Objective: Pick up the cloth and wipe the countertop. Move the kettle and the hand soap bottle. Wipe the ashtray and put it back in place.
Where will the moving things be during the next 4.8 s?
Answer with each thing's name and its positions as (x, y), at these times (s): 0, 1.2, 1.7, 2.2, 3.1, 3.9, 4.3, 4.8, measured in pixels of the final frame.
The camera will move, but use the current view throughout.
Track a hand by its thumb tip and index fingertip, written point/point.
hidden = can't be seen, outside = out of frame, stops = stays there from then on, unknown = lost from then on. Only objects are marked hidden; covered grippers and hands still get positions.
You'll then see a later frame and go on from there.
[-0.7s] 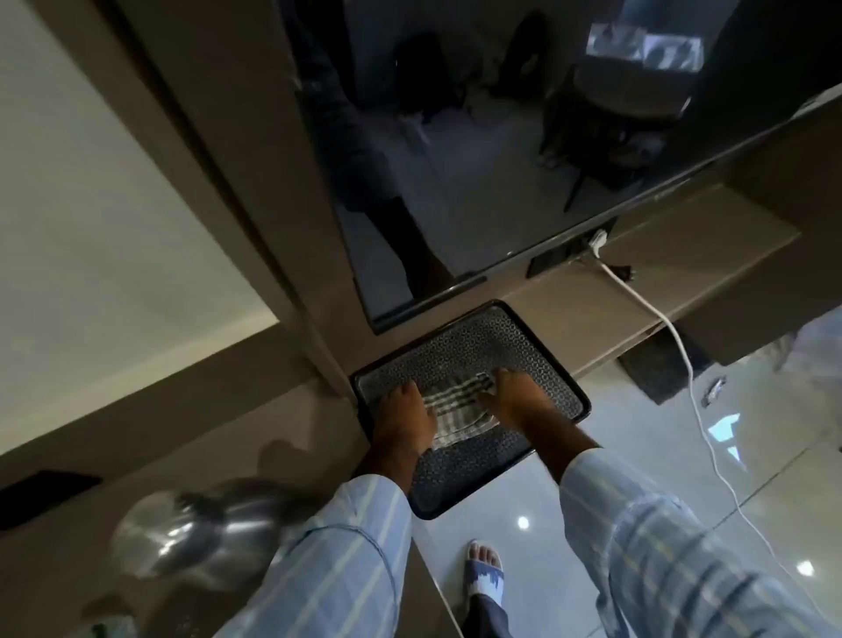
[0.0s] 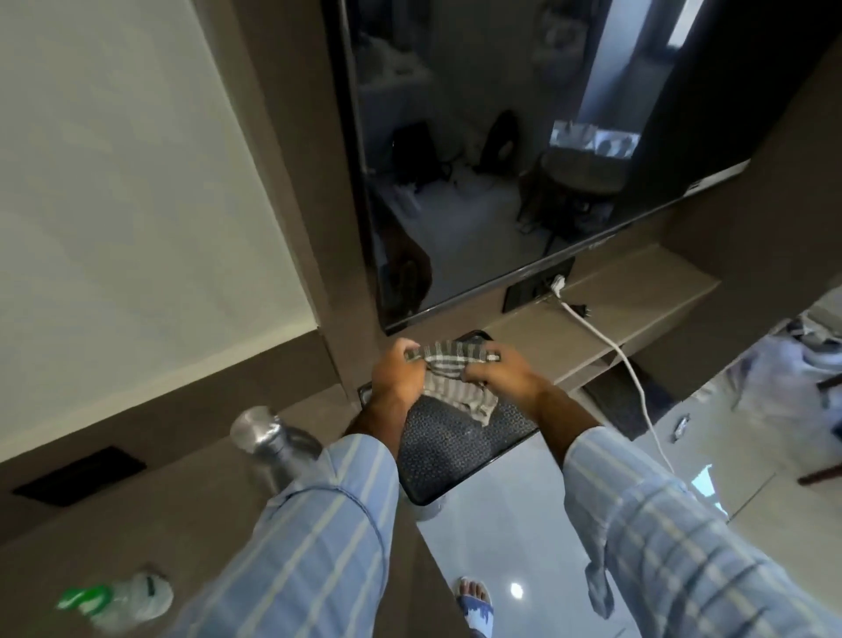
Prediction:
checkered cloth: (455, 375) (229, 458) (104, 524) (104, 560) (20, 511) outside (228, 594) outside
stainless steel bottle: (279, 450) (291, 465) (291, 471) (304, 462) stops
soap bottle with green pump: (125, 601) (125, 601) (125, 601) (114, 590) (87, 562) (187, 506) (193, 474) (133, 585)
left hand: (422, 356)/(420, 353) (223, 462)/(249, 442) (72, 519)/(115, 516) (95, 578)/(92, 572) (9, 518)/(64, 512) outside (256, 613)/(264, 571) outside
right hand: (464, 375)/(466, 360) (227, 404)/(227, 389) (212, 421)/(229, 394) outside/(113, 598) (5, 556)/(43, 541) (147, 523)/(174, 490) (162, 502)/(188, 454) (116, 621)/(115, 570)

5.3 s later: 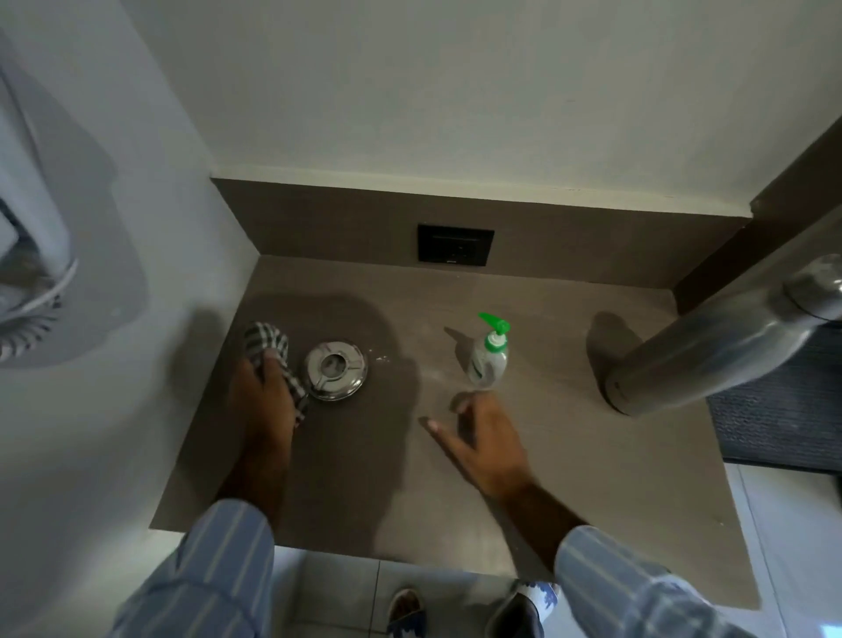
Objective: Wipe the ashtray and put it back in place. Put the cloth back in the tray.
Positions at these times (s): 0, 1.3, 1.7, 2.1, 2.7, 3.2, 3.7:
checkered cloth: (272, 362) (306, 368) (342, 373) (311, 452) (340, 365) outside (808, 403)
round metal ashtray: (334, 370) (398, 337) (373, 306) (347, 357) (394, 381) (525, 450) hidden
left hand: (268, 354)/(261, 357) (301, 374)/(296, 373) (390, 391)/(390, 383) (284, 439)/(304, 445) (351, 345)/(361, 311) outside (785, 376)/(769, 365)
right hand: (429, 429)/(456, 413) (413, 298)/(378, 308) (388, 297)/(380, 300) (357, 345)/(359, 354) (362, 320)/(383, 321) outside outside

